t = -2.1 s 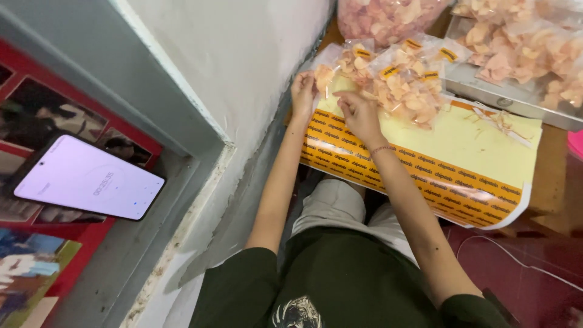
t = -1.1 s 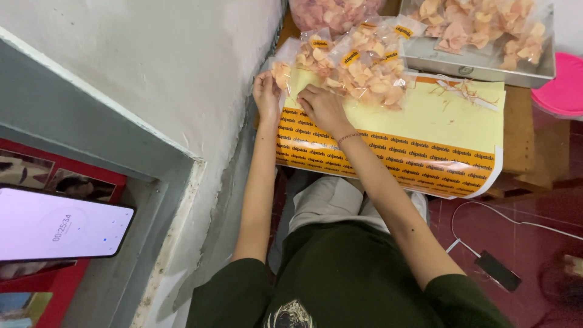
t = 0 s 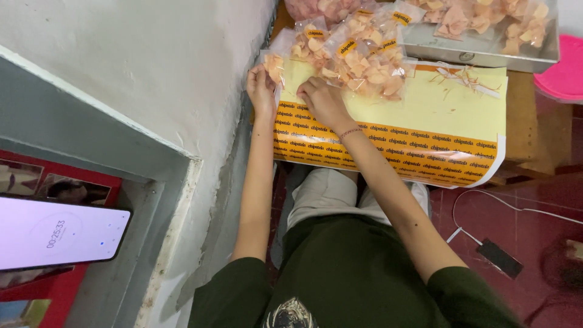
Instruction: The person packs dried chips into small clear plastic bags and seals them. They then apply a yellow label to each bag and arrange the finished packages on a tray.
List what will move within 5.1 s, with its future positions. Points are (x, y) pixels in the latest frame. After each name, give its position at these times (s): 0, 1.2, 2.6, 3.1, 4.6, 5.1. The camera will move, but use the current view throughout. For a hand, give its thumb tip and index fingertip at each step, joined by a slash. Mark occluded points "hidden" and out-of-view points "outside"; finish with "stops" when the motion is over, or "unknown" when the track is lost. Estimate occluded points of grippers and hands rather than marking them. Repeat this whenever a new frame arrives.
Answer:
small clear bag of chips: (274, 67) (278, 66) (285, 70) (289, 71) (304, 78) (294, 68)
left hand: (261, 68)/(265, 68) (265, 66)/(268, 67) (271, 65)/(275, 66) (274, 65)/(278, 67) (290, 71)/(295, 68) (278, 72)/(280, 68)
right hand: (303, 94)/(300, 94) (443, 68)/(430, 66) (450, 58)/(458, 46) (434, 63)/(445, 66) (398, 81)/(404, 85) (314, 106)/(302, 98)

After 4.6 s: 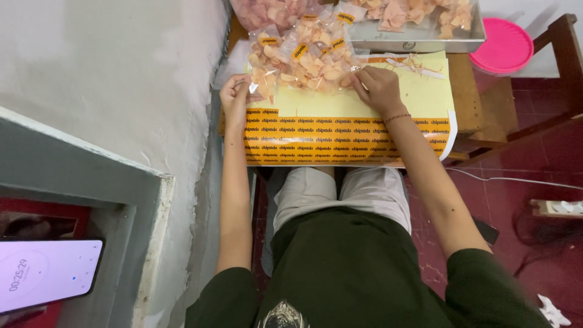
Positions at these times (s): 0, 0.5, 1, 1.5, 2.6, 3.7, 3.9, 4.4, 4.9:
small clear bag of chips: (262, 86) (252, 77) stops
left hand: (248, 80)/(252, 77) (237, 83)/(239, 79) stops
right hand: (349, 77)/(356, 80) (276, 110)/(263, 104) (284, 108)/(276, 111) (286, 100)/(286, 106) (288, 94)/(279, 103) (276, 118)/(274, 112) (282, 122)/(281, 109) (292, 115)/(287, 120) (280, 120)/(279, 115)

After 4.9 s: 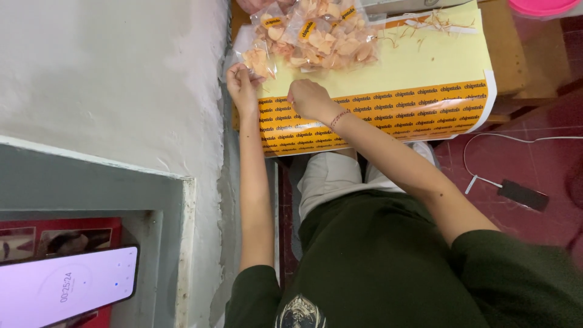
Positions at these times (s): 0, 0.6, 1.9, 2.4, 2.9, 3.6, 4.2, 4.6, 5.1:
right hand: (294, 105)/(292, 100) (293, 103)/(291, 94) (294, 107)/(290, 96) (296, 108)/(289, 98) (293, 100)/(292, 97) (287, 94)/(289, 96) (296, 89)/(290, 84) (289, 97)/(288, 94) (286, 93)/(289, 96)

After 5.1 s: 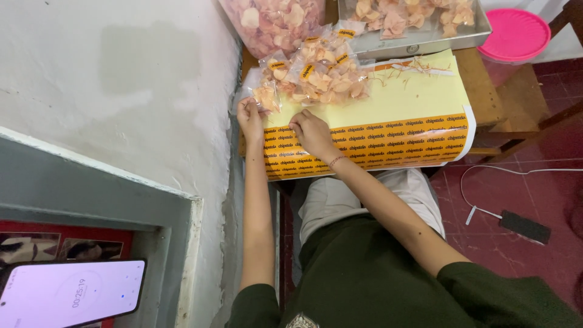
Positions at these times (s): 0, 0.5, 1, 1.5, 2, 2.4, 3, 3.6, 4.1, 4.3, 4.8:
right hand: (290, 124)/(293, 126) (289, 124)/(292, 127) (289, 124)/(292, 127) (289, 124)/(292, 128) (289, 124)/(291, 127) (289, 124)/(292, 127) (288, 123)/(292, 126) (288, 122)/(289, 125) (281, 132)/(284, 127) (283, 130)/(283, 131) (284, 129)/(283, 129)

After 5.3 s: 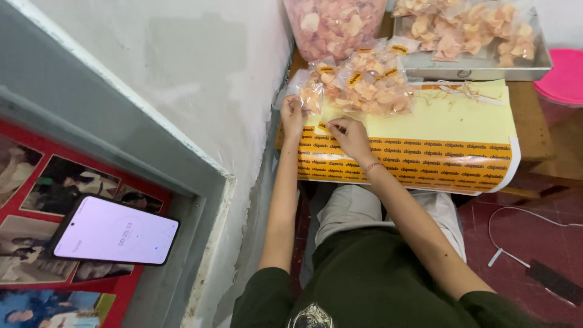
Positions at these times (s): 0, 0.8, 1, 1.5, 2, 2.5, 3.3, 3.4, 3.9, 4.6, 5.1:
small clear bag of chips: (312, 98) (311, 99) (312, 99) (311, 98) (313, 99) (313, 100) (323, 103) (323, 104) (325, 107) (331, 110) (333, 112)
yellow label sticker: (322, 127) (323, 125) (327, 120) (335, 110) (338, 109) (342, 104) (343, 105) (342, 105) (340, 108) (338, 106) (334, 109)
left hand: (298, 102)/(299, 97) (298, 101)/(300, 96) (298, 101)/(300, 97) (297, 100)/(300, 95) (299, 100)/(302, 96) (298, 98)/(300, 95) (311, 99)/(314, 95) (312, 101)/(316, 96) (315, 103)/(319, 97) (322, 108)/(326, 98) (320, 110)/(324, 99)
right hand: (329, 124)/(326, 125) (330, 125)/(328, 124) (333, 118)/(329, 118) (340, 113)/(340, 111) (344, 110)/(341, 109) (344, 109)/(344, 107) (349, 108)/(351, 97) (347, 109)/(350, 102) (347, 111)/(349, 106) (342, 108)/(347, 105) (338, 112)/(342, 107)

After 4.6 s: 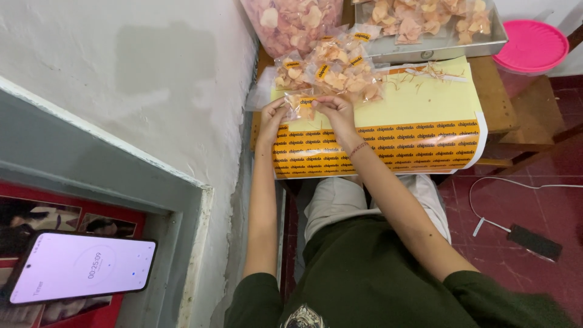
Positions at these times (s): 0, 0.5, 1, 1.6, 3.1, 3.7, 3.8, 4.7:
left hand: (290, 105)/(294, 94) (289, 106)/(292, 95) (291, 106)/(293, 96) (298, 107)/(297, 96) (302, 106)/(306, 98) (293, 101)/(302, 96) (295, 103)/(301, 96) (301, 113)/(302, 97)

